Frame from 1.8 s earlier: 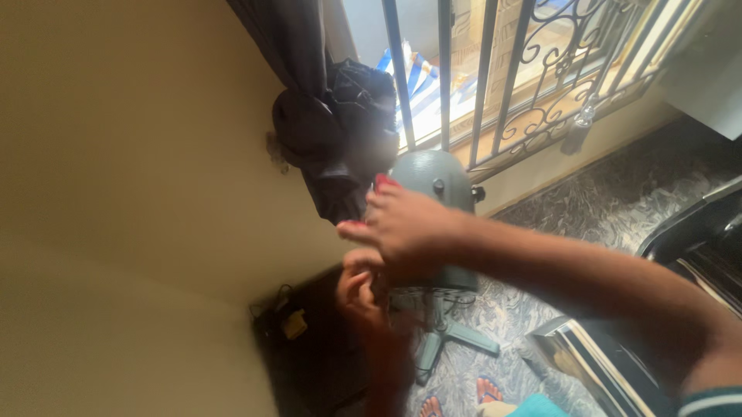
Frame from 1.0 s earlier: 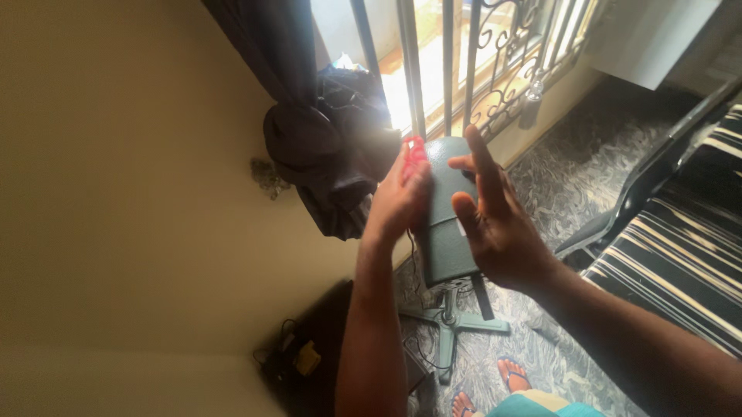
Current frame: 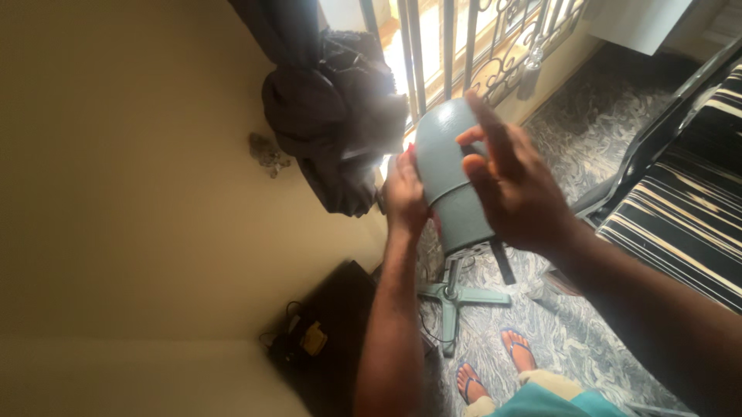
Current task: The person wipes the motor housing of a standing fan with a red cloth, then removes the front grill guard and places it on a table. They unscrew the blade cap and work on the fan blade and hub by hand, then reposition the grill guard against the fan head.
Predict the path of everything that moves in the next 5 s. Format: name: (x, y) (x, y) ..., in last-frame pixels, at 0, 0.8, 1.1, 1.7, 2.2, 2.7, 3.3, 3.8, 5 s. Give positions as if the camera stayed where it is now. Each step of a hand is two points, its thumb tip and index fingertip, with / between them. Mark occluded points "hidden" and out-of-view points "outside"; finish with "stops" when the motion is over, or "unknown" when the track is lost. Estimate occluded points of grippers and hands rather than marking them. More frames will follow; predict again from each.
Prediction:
red cloth: (414, 162) (436, 241) (430, 186) (448, 221) (530, 164) (513, 247) (570, 249) (482, 203) (461, 287)
grey-green standing fan motor: (454, 176) (456, 160) (468, 151) (478, 149) (520, 129) (489, 152) (503, 161) (475, 150) (453, 170)
left hand: (404, 152)/(416, 153) (401, 225)/(419, 209) (392, 138)/(438, 120) (408, 210)/(448, 175) (604, 183)/(571, 160) (456, 242)/(491, 238) (617, 274)/(619, 268) (536, 262)/(521, 243) (446, 242)/(452, 225)
right hand: (472, 164)/(474, 94) (463, 154)/(453, 85) (472, 148)/(462, 78) (481, 141)/(476, 75) (570, 89)/(513, 57) (667, 147)/(608, 140) (580, 245)/(544, 245) (481, 254)/(467, 208) (484, 263)/(464, 255)

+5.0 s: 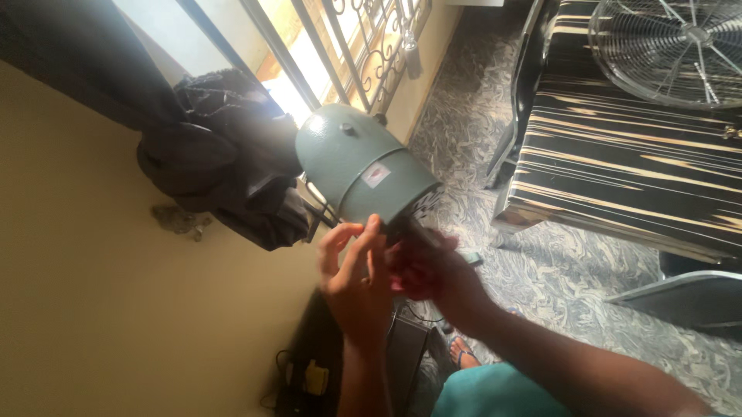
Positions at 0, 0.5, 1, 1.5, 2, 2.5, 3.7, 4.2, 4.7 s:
red cloth: (412, 271) (443, 249) (442, 262) (425, 266) (422, 262) (416, 247) (458, 220) (411, 256) (423, 243)
left hand: (378, 236)/(374, 218) (399, 231)/(396, 217) (389, 233)/(388, 222) (379, 237)/(375, 226) (376, 243)/(371, 230) (376, 241)/(373, 234) (381, 241)/(377, 233) (381, 241)/(376, 228) (375, 260)/(379, 232)
right hand: (423, 240)/(403, 240) (431, 226)/(424, 231) (447, 235)/(438, 246) (437, 220)/(411, 226) (435, 225)/(420, 238) (401, 232)/(406, 249) (438, 234)/(439, 222) (403, 244)/(376, 240) (408, 252)/(421, 246)

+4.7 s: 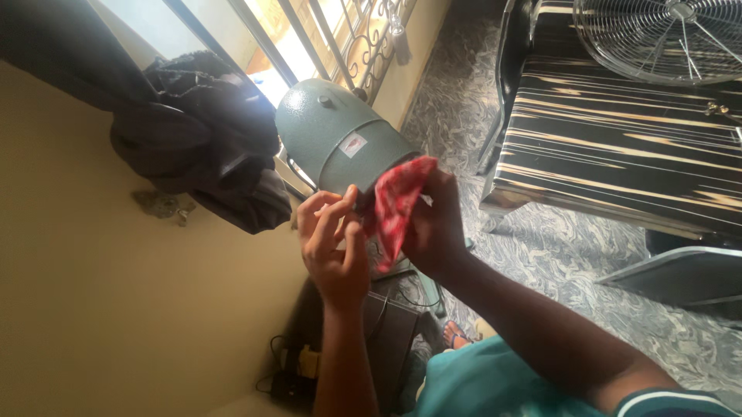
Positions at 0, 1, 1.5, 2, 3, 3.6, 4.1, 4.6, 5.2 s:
red cloth: (398, 203) (430, 168) (398, 218) (389, 206) (403, 176) (422, 185) (458, 152) (445, 128) (414, 146)
grey-green standing fan motor: (344, 141) (335, 150) (335, 149) (335, 149) (332, 151) (340, 151) (335, 151) (332, 152) (336, 146)
left hand: (351, 219)/(354, 192) (360, 221)/(365, 193) (370, 214)/(368, 188) (364, 216)/(365, 191) (361, 220)/(365, 198) (370, 223)/(373, 191) (390, 231)/(385, 229) (412, 193)/(429, 184) (421, 202)/(420, 201)
right hand: (384, 212)/(395, 205) (428, 158)/(415, 162) (377, 217)/(371, 205) (386, 207)/(376, 195) (402, 190)/(403, 170) (423, 199)/(401, 206) (461, 169)/(445, 158) (457, 149)/(447, 126) (413, 185)/(410, 160)

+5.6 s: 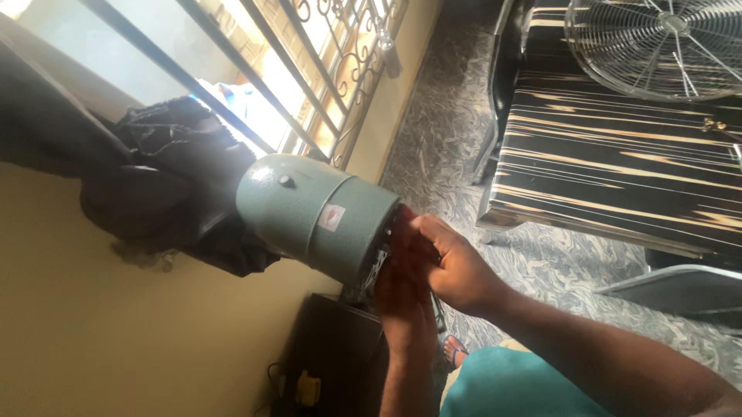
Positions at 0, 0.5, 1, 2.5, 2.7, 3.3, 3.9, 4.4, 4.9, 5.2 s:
red cloth: (405, 229) (402, 225) (402, 218) (642, 171) (634, 170) (617, 171) stops
front wire grill with centre cap: (668, 29) (668, 29) (668, 29) (668, 29) (668, 29) (682, 16) (679, 17) (690, 8) outside outside
left hand: (398, 259)/(399, 231) (397, 260)/(404, 230) (407, 252)/(415, 235) (698, 81)/(727, 98) (697, 54)/(726, 72) (682, 13)/(697, 23) (634, 54)/(628, 57) (679, 28)/(663, 24) (672, 30)/(642, 35) (667, 35)/(638, 41)
right hand: (419, 263)/(397, 238) (405, 242)/(393, 218) (413, 233)/(405, 217) (724, 120)/(717, 116) (711, 109)/(699, 112) outside outside/(739, 46) outside outside outside

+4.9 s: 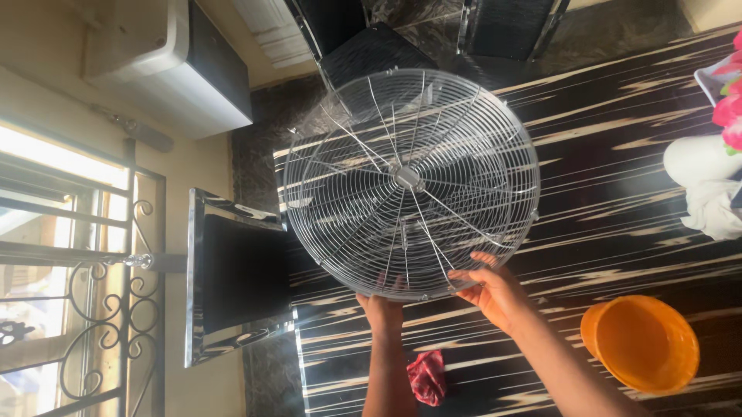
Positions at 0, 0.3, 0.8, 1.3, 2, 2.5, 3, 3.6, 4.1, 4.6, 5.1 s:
front wire grill with centre cap: (410, 182) (428, 159) (524, 64) (582, 23) (385, 236) (389, 243) (394, 239) stops
rear wire grill with centre hole: (406, 202) (405, 219) (382, 250) (339, 263) (337, 254) (355, 265) (355, 267) (359, 265) (288, 244) (209, 227) (212, 225)
black fan blade: (403, 199) (400, 204) (366, 237) (320, 265) (346, 252) (360, 262) (362, 259) (367, 256) (457, 133) (423, 218) (396, 235)
left hand: (384, 278)/(364, 274) (377, 301)/(360, 290) (357, 380)/(328, 354) outside outside outside outside/(294, 414) outside/(296, 413) outside outside (248, 407)/(192, 377)
right hand: (475, 272)/(474, 255) (501, 270)/(499, 250) (570, 201)/(578, 182) (617, 142)/(641, 113) (475, 311)/(476, 292) (454, 325)/(457, 294) (519, 248)/(512, 253) (373, 300)/(349, 245) (454, 209)/(485, 158) (418, 233)/(415, 211) (370, 238)/(362, 220)

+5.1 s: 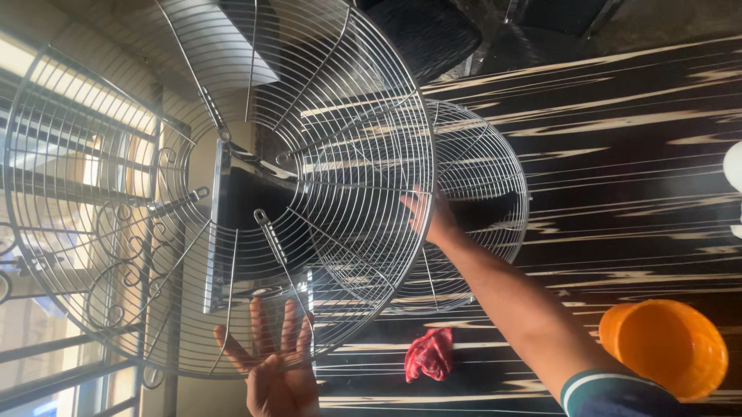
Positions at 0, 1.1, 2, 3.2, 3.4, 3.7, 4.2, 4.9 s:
rear wire grill with centre hole: (243, 176) (354, 169) (359, 178) (251, 315) outside outside outside outside
black fan blade: (423, 208) (402, 205) (402, 205) (402, 205) (402, 205) (402, 205) (402, 205) hidden
small metal screws: hidden (521, 278) (520, 279) hidden hidden hidden outside outside
left hand: (273, 359)/(219, 324) (352, 352)/(299, 304) (359, 364)/(305, 319) outside outside outside unknown
right hand: (400, 208)/(394, 189) (509, 279)/(513, 263) (509, 274)/(512, 268) (493, 313)/(487, 317) (438, 345)/(447, 371) outside outside outside

